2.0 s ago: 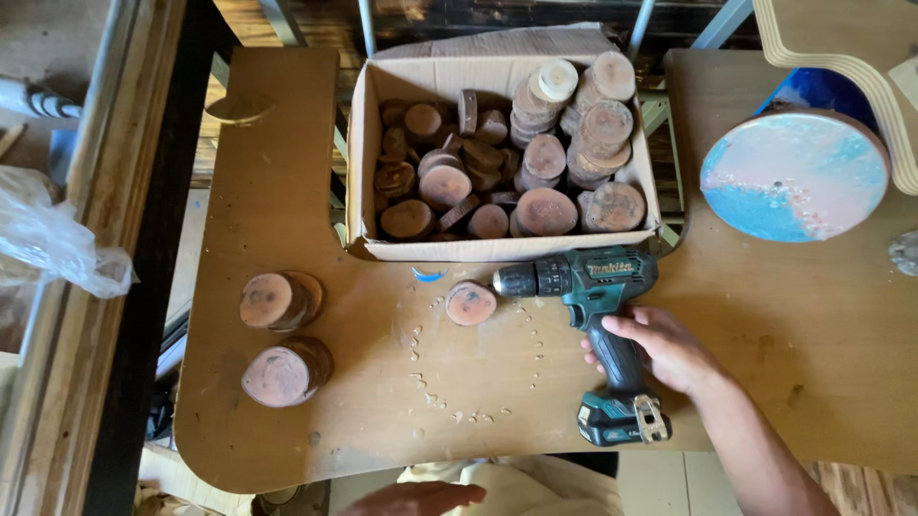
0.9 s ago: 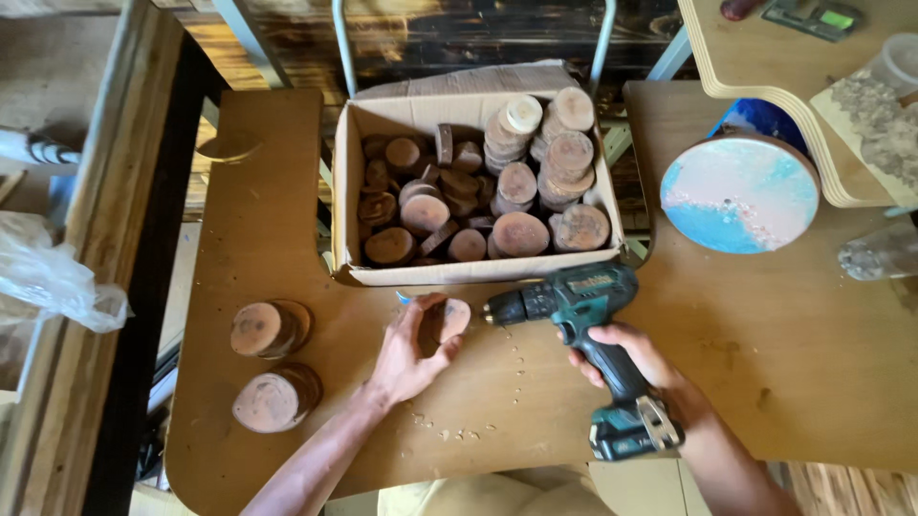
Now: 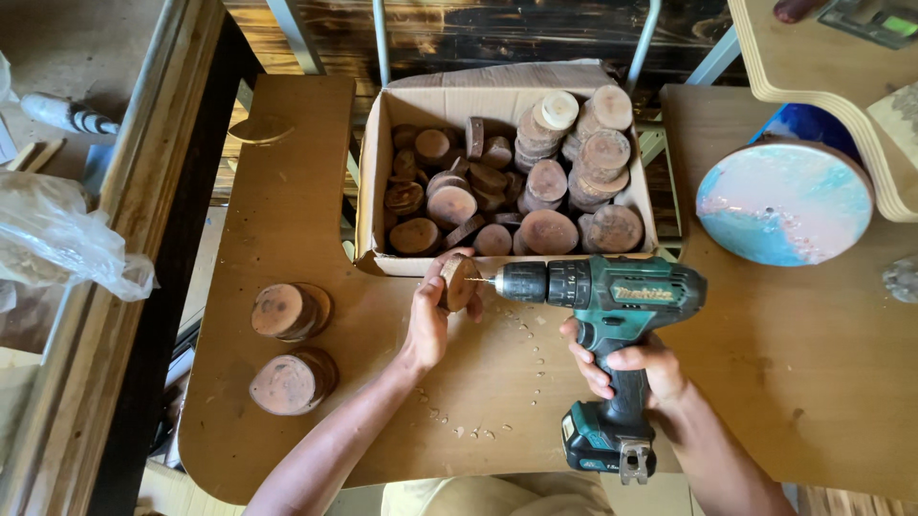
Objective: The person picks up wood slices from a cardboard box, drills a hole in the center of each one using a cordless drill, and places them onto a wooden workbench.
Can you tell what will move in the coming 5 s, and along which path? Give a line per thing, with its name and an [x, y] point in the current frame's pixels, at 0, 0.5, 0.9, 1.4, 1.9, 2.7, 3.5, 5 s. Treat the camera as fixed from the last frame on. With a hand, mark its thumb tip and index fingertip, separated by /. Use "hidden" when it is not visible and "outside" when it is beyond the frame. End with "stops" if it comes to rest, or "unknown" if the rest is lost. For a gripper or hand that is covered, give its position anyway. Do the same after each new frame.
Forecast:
teal Makita cordless drill: [621, 324] [623, 337] [624, 331] [624, 330] [625, 334] [625, 341] stops
round wood slice: [458, 282] [462, 297] [467, 295] stops
left hand: [436, 280]/[471, 262] [447, 280]/[487, 278] [454, 278]/[488, 285] [451, 279]/[481, 285] [456, 280]/[487, 278] [459, 281]/[489, 276] stops
right hand: [612, 363]/[573, 339] [617, 372]/[577, 347] [624, 371]/[576, 343] [618, 371]/[578, 341] [615, 375]/[579, 344] [633, 381]/[584, 349] [617, 377]/[578, 348] [617, 378]/[585, 355]

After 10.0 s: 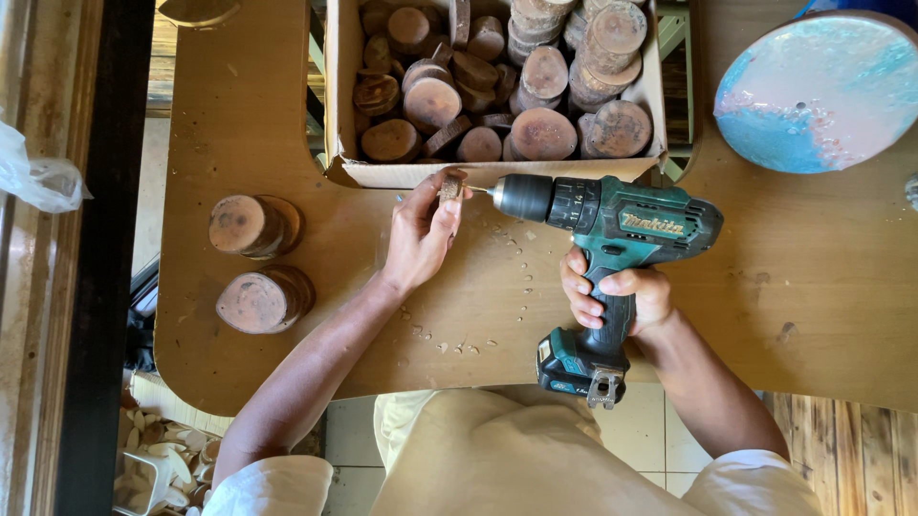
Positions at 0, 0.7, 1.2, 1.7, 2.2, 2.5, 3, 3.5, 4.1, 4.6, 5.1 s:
right hand: [610, 291]/[579, 268] [608, 294]/[577, 268] [607, 294]/[573, 266] [606, 293]/[572, 265] [604, 287]/[568, 261] [604, 280]/[569, 264] [607, 271]/[571, 259] [607, 288]/[573, 265] [607, 295]/[580, 273] stops

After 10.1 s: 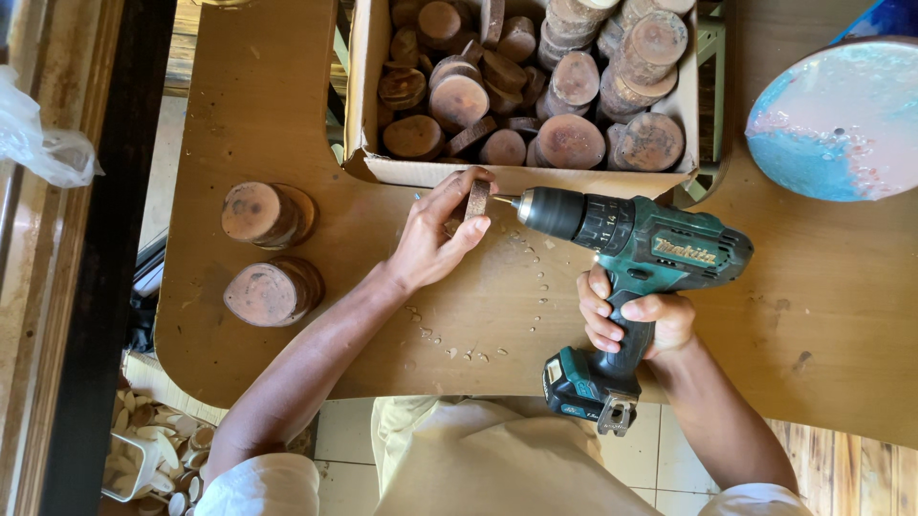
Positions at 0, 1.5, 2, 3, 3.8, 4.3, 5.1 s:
left hand: [487, 213]/[494, 169] [485, 208]/[496, 198] [487, 207]/[498, 202] [489, 207]/[498, 204] [480, 208]/[493, 183] stops
right hand: [631, 317]/[603, 292] [624, 320]/[598, 294] [624, 318]/[598, 292] [621, 318]/[598, 293] [626, 310]/[581, 273] [625, 305]/[576, 254] [612, 301]/[597, 294]

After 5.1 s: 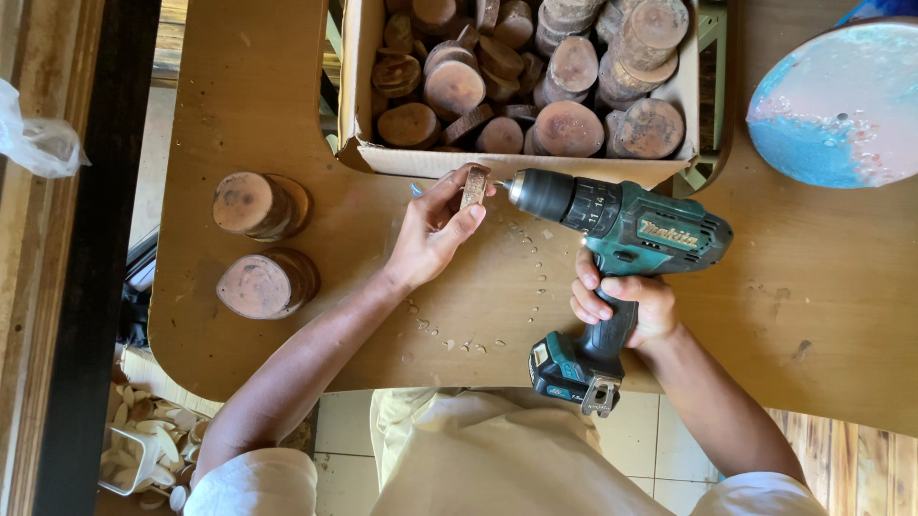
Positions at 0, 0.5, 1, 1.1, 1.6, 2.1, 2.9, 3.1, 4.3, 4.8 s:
left hand: [480, 204]/[486, 167] [484, 208]/[491, 164] [486, 210]/[492, 161] [486, 210]/[493, 159] [486, 211]/[498, 167] [485, 208]/[499, 176] [485, 212]/[497, 166] [486, 212]/[496, 164] [486, 213]/[502, 179] [485, 211]/[501, 181]

